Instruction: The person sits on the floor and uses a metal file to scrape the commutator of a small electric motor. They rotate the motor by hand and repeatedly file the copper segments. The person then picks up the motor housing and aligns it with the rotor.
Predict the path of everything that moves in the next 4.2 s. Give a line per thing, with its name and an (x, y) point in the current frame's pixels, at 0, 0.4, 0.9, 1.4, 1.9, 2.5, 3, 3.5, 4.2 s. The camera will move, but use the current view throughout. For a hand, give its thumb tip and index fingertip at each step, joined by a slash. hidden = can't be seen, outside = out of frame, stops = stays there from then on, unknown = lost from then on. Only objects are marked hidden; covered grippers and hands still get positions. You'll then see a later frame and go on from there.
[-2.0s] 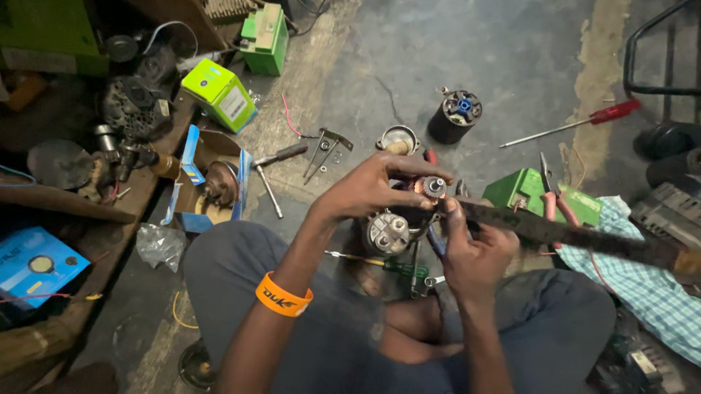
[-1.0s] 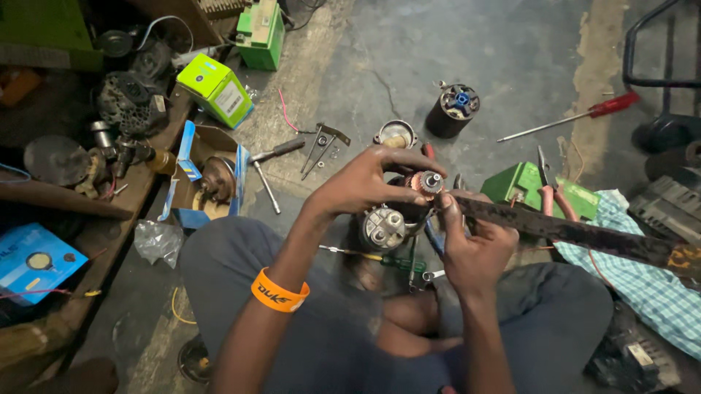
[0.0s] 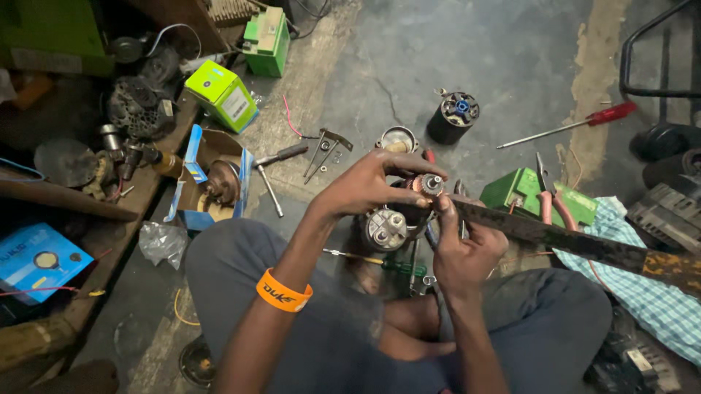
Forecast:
long black and yellow metal file blade: (580, 244) (572, 234) (581, 249) (565, 254) (560, 196) (564, 236) (569, 239) (573, 244) (567, 233)

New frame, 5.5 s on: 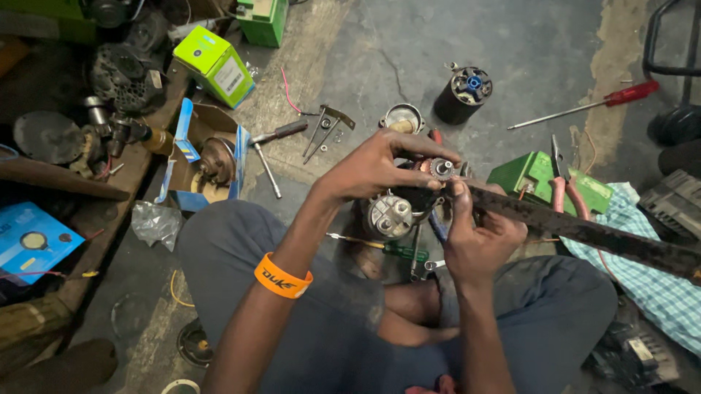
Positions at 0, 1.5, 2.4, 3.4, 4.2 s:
long black and yellow metal file blade: (586, 232) (594, 233) (592, 237) (606, 246) (610, 252)

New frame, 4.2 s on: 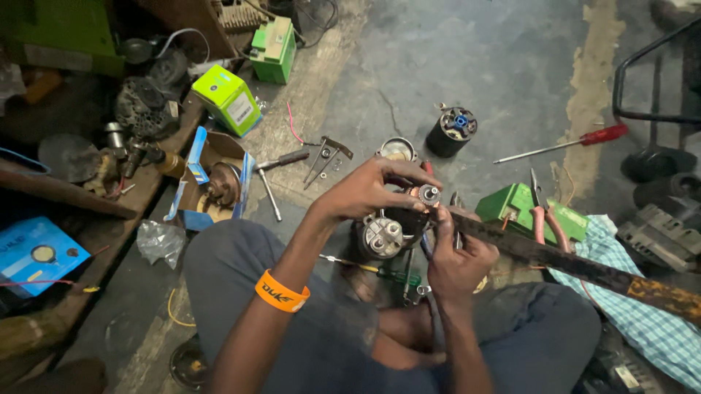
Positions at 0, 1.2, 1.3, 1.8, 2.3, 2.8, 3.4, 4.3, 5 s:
long black and yellow metal file blade: (580, 268) (589, 244) (587, 258) (573, 294) (574, 277) (562, 289) (624, 244) (311, 213) (302, 241)
starter motor with copper rotor: (407, 216) (409, 212) (407, 213) (407, 213) (407, 213) (405, 213) (406, 212) (427, 209) (427, 209)
left hand: (420, 211)/(437, 184) (423, 208)/(443, 185) (425, 208)/(440, 186) (422, 211)/(437, 187) (422, 213)/(438, 187) (421, 212)/(436, 187) (420, 210)/(434, 184) (364, 278)/(370, 249) (339, 285)/(332, 263)
right hand: (445, 212)/(443, 208) (448, 210)/(439, 209) (448, 210)/(442, 207) (442, 210)/(441, 207) (443, 212)/(442, 209) (438, 209)/(438, 205) (543, 213)/(536, 208) (386, 355)/(387, 334) (536, 354)/(548, 359)

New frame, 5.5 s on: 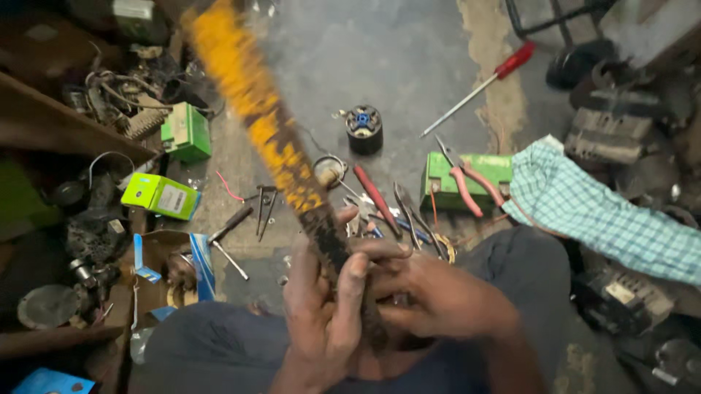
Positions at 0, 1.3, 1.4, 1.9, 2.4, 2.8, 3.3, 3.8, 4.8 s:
long black and yellow metal file blade: (298, 192) (488, 133) (487, 130) (481, 171) (467, 204) (470, 194) (473, 191) (471, 195) (484, 177)
starter motor with copper rotor: (353, 224) (336, 233) (335, 234) (342, 229) stops
left hand: (355, 262)/(345, 217) (324, 220)/(351, 204) (324, 219)/(350, 202) (332, 213)/(348, 198) stops
right hand: (384, 322)/(363, 304) (366, 213)/(361, 199) (364, 215)/(361, 201) (358, 212)/(359, 204) (358, 215)/(358, 209) (358, 213)/(357, 204) (362, 214)/(360, 205) (359, 214)/(356, 206) (364, 215)/(362, 207)

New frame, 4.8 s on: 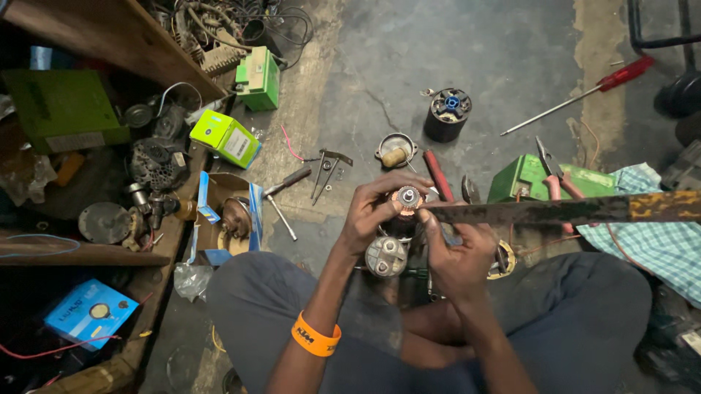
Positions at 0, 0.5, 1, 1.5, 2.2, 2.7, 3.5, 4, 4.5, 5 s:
long black and yellow metal file blade: (575, 210) (573, 221) (572, 229) (601, 205) (576, 223) (568, 224) (587, 242) (577, 236) (579, 240) (576, 216)
right hand: (427, 217)/(427, 208) (425, 213)/(427, 204) (427, 214)/(427, 206) (469, 198)/(464, 192) (430, 212)/(429, 204) stops

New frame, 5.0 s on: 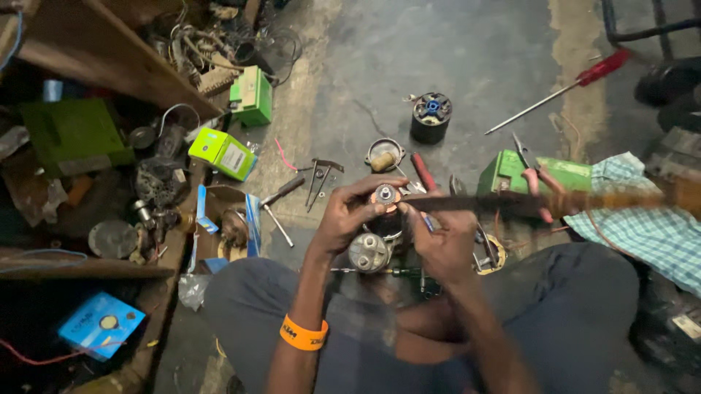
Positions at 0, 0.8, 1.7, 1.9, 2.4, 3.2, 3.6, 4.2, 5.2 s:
long black and yellow metal file blade: (548, 202) (551, 184) hidden hidden (493, 230) (517, 265) (534, 266) (523, 253) (559, 218)
starter motor with copper rotor: (380, 224) (375, 221) (365, 195) (374, 206) (356, 230) (360, 240) (362, 239) (367, 239) (374, 232)
left hand: (383, 209)/(398, 185) (356, 171)/(383, 163) (374, 216)/(399, 207) (385, 236)/(402, 205) (356, 216)/(387, 197) (362, 220)/(387, 199) (364, 220)/(388, 201) (369, 219)/(392, 197) (375, 212)/(396, 192)
right hand: (411, 209)/(406, 201) (443, 196)/(435, 197) (501, 346)/(484, 331) (487, 304)/(476, 295) (403, 224)/(403, 215) (395, 228)/(395, 220) (391, 225)/(390, 219) (394, 224)/(393, 215) (430, 210)/(424, 209)

